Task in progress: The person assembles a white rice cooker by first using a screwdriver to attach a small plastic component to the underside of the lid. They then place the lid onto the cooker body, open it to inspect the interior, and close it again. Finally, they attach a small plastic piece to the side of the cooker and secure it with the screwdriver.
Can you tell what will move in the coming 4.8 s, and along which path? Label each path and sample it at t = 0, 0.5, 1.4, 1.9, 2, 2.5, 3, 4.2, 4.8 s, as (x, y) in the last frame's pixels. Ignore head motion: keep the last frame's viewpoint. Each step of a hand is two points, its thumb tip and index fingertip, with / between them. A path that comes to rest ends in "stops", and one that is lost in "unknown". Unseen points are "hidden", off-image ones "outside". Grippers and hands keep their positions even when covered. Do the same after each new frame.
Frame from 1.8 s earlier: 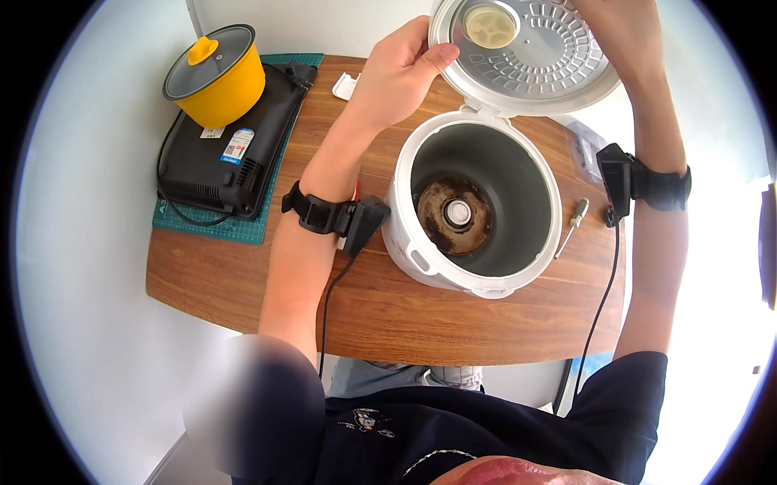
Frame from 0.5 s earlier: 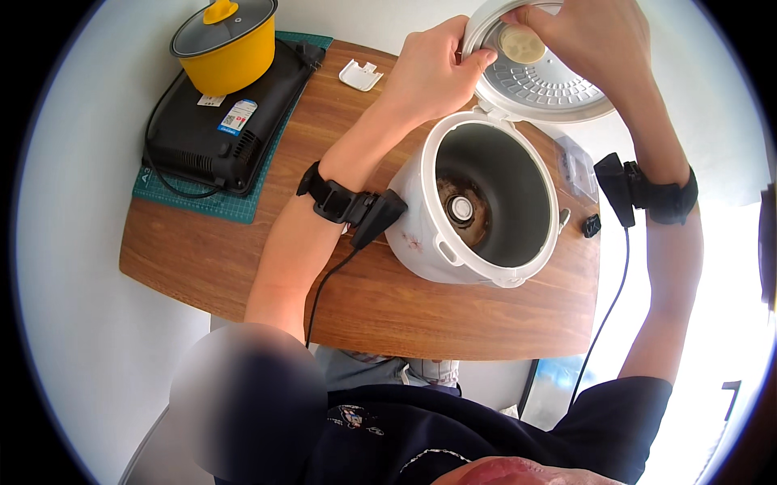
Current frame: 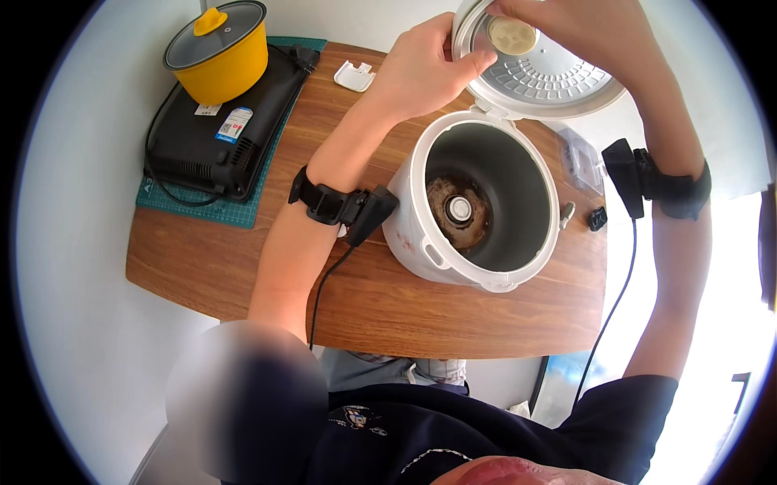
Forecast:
white rice cooker lid: (541, 46) (541, 45) (537, 48) (542, 48) (535, 48) (515, 37) (520, 37) (526, 39) (532, 45)
left hand: (492, 57)/(470, 53) (488, 46)/(465, 48) (484, 43)/(470, 33) (475, 41)/(461, 34) (478, 41)/(463, 30) (477, 58)/(458, 17) (459, 43)/(446, 14) (434, 15)/(434, 2) outside
right hand: (515, 2)/outside (510, 7)/outside (499, 9)/outside (612, 77)/(624, 46) (576, 97)/(584, 63) (546, 80)/(551, 67) (583, 96)/(567, 69) (583, 93)/(577, 68) (585, 98)/(578, 74)

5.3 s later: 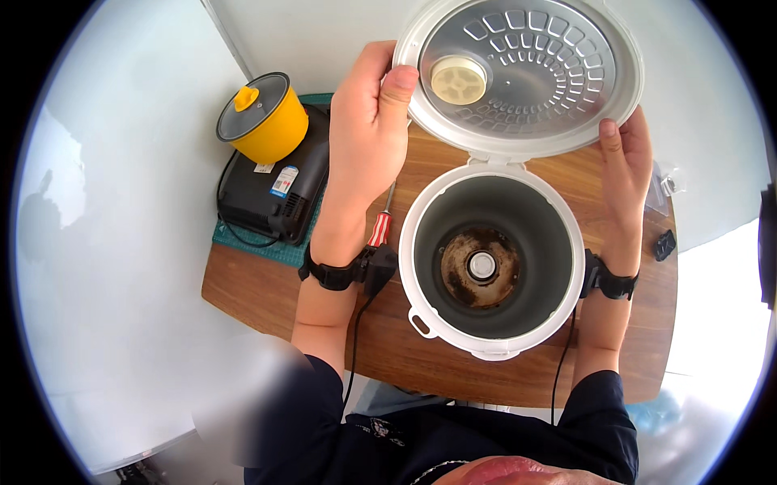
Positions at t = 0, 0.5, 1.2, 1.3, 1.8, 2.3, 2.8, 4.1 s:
white rice cooker body: (490, 261) (490, 261) (490, 261) (490, 261) (490, 261) (490, 261) (490, 261) (482, 292)
white rice cooker lid: (518, 73) (509, 74) (500, 76) (513, 85) (520, 94) (524, 156) (498, 263) (503, 264)
left hand: (408, 62)/(416, 59) (420, 81)/(421, 63) (432, 89)/(421, 70) (454, 85)/(439, 63) (453, 105)/(443, 63) (417, 142)/(424, 122) (422, 207)/(462, 175) (445, 176)/(477, 148)
right hand: (605, 119)/(599, 88) (508, 33)/outside (457, 15)/outside (468, 14)/outside (475, 12)/outside (568, 270)/(602, 62) (488, 375)/(517, 283) (479, 356)/(523, 286)

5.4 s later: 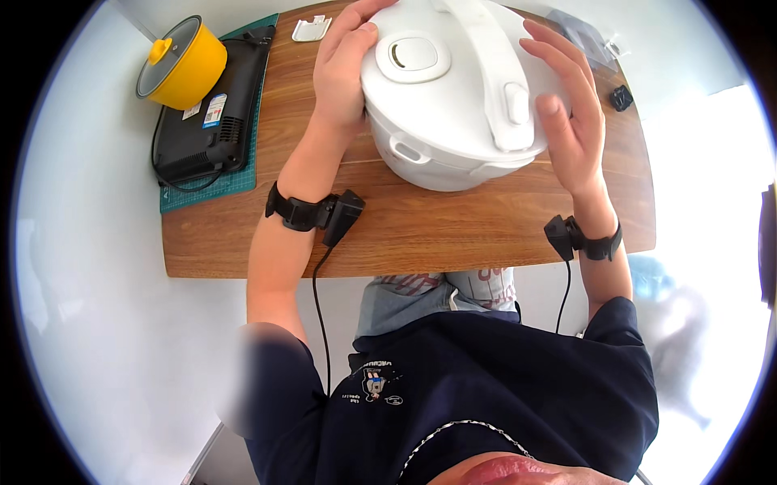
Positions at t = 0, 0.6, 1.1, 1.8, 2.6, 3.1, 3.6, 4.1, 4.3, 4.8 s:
white rice cooker body: (452, 124) (471, 126) (461, 120) (459, 115) (458, 116) (459, 115) (464, 113) (464, 112) (463, 112) (468, 106)
white rice cooker lid: (461, 70) (493, 73) (486, 69) (484, 69) (485, 71) (486, 71) (489, 65) (491, 64) (487, 67) (492, 57)
left hand: (372, 22)/outside (499, 53)/(529, 30) (535, 71)/(554, 57) (524, 45)/(547, 47) (494, 54)/(543, 60) (498, 56)/(547, 58) (501, 55)/(550, 47) (499, 46)/(548, 30) (490, 52)/(534, 23) (418, 170)/(385, 14)
right hand: (542, 94)/(525, 40) (573, 48)/(548, 30) (566, 38)/(538, 19) (567, 37)/(535, 19) (568, 38)/(536, 18) (568, 37)/(537, 18) (571, 37)/(539, 14) (589, 43)/(544, 12) (583, 48)/(541, 16) (555, 59)/(538, 54)

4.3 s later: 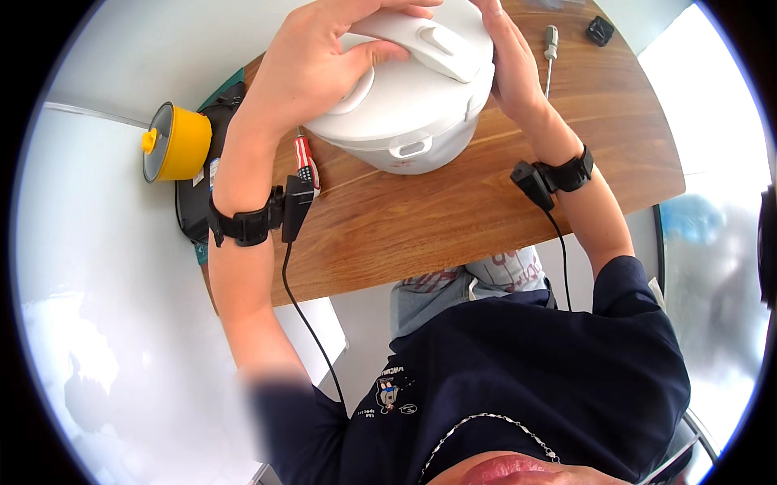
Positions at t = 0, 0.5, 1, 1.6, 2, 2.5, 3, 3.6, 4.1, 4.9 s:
white rice cooker body: (403, 115) (401, 109) (423, 65) outside outside stops
white rice cooker lid: (396, 68) (390, 58) (417, 12) outside outside outside stops
small white plastic hinge cover: (270, 75) (270, 75) (270, 75) (270, 75) (270, 75) (270, 75) (270, 75) (274, 68) (288, 65) (329, 44)
grey-handled screwdriver: (550, 53) (550, 53) (549, 61) (549, 56) (545, 49) (550, 54) (551, 55) (527, 67) stops
left hand: (390, 53)/(416, 3) (369, 186)/(279, 72) (440, 111)/(371, 29) (476, 9)/outside (464, 1)/outside (476, 19)/outside (396, 74)/(383, 52) (293, 66)/(270, 59) (295, 79)/(275, 54) (327, 65)/(319, 31)
right hand: outside (492, 20)/(479, 20) (534, 38)/(553, 30) (546, 48)/(562, 31) (538, 39)/(547, 30) (542, 33)/(544, 31) (550, 28)/(543, 35) (511, 45)/(526, 38) (509, 47)/(520, 38) (505, 48)/(516, 37)

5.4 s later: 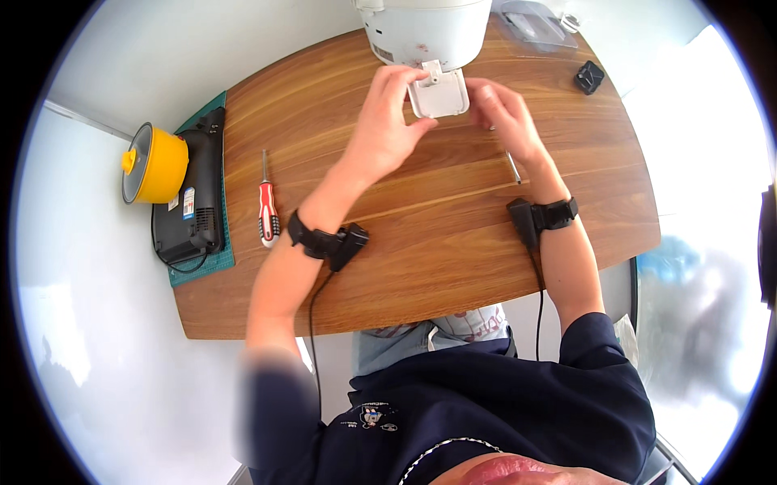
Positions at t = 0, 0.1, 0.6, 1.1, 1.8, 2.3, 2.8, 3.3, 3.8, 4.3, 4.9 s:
white rice cooker body: (425, 27) (425, 27) (425, 27) (429, 24) (368, 67) (351, 81) (368, 82) (354, 89) (347, 92) (341, 100) (331, 102)
white rice cooker lid: outside outside outside outside (354, 10) (331, 25) (343, 31) (334, 42) (333, 43) (323, 50) (316, 43)
small white plastic hinge cover: (438, 93) (451, 94) (466, 88) (529, 69) (496, 75) (469, 83) (468, 73) (448, 79) (425, 101) (445, 101) (404, 120)
left hand: (427, 120)/(427, 74) (440, 119)/(438, 73) (410, 98)/(433, 99) outside outside outside outside outside (310, 3)/outside (297, 18)/outside (297, 94)/(287, 79)
right hand: (472, 91)/(460, 87) (458, 100)/(450, 99) (472, 97)/(475, 94) (525, 72)/(519, 69) (499, 83)/(509, 57) (495, 78)/(486, 52) (505, 67)/(479, 48) (468, 83)/(457, 62) (411, 134)/(423, 73) (412, 131)/(443, 73) (368, 135)/(418, 92)

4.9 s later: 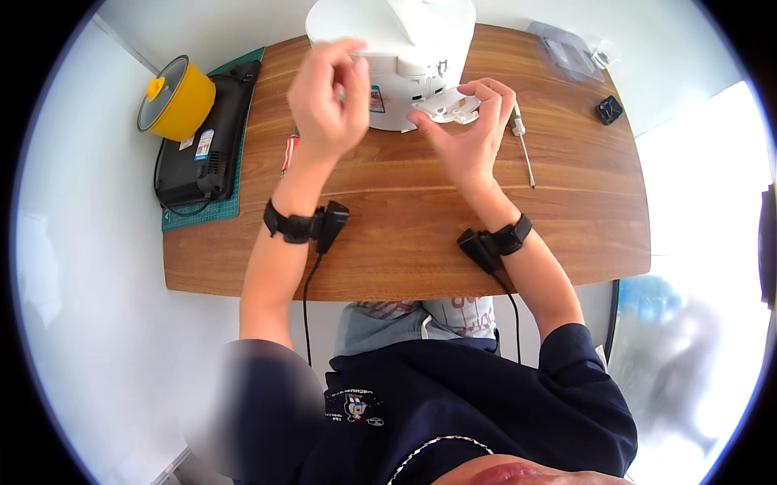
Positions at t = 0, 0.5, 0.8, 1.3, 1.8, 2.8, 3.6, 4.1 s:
white rice cooker lid: (391, 21) (391, 21) (391, 21) (391, 21) (391, 21) (382, 40) (384, 24) (384, 24)
small white plastic hinge cover: (449, 108) (443, 90) (429, 82) (425, 80) (425, 73) (408, 68) (395, 52) hidden
left hand: (365, 60)/(361, 44) (434, 115)/(396, 62) (434, 91)/(395, 46) (432, 88)/(396, 48) (429, 83)/(398, 46) (420, 71)/(393, 34) (288, 52)/(358, 31) (360, 56)/(402, 48)
right hand: (409, 117)/(464, 88) (405, 104)/(473, 61) (407, 99)/(468, 53) (405, 99)/(466, 52) (431, 96)/(469, 32) (426, 71)/(429, 14) (394, 100)/(387, 79) (412, 90)/(404, 83)

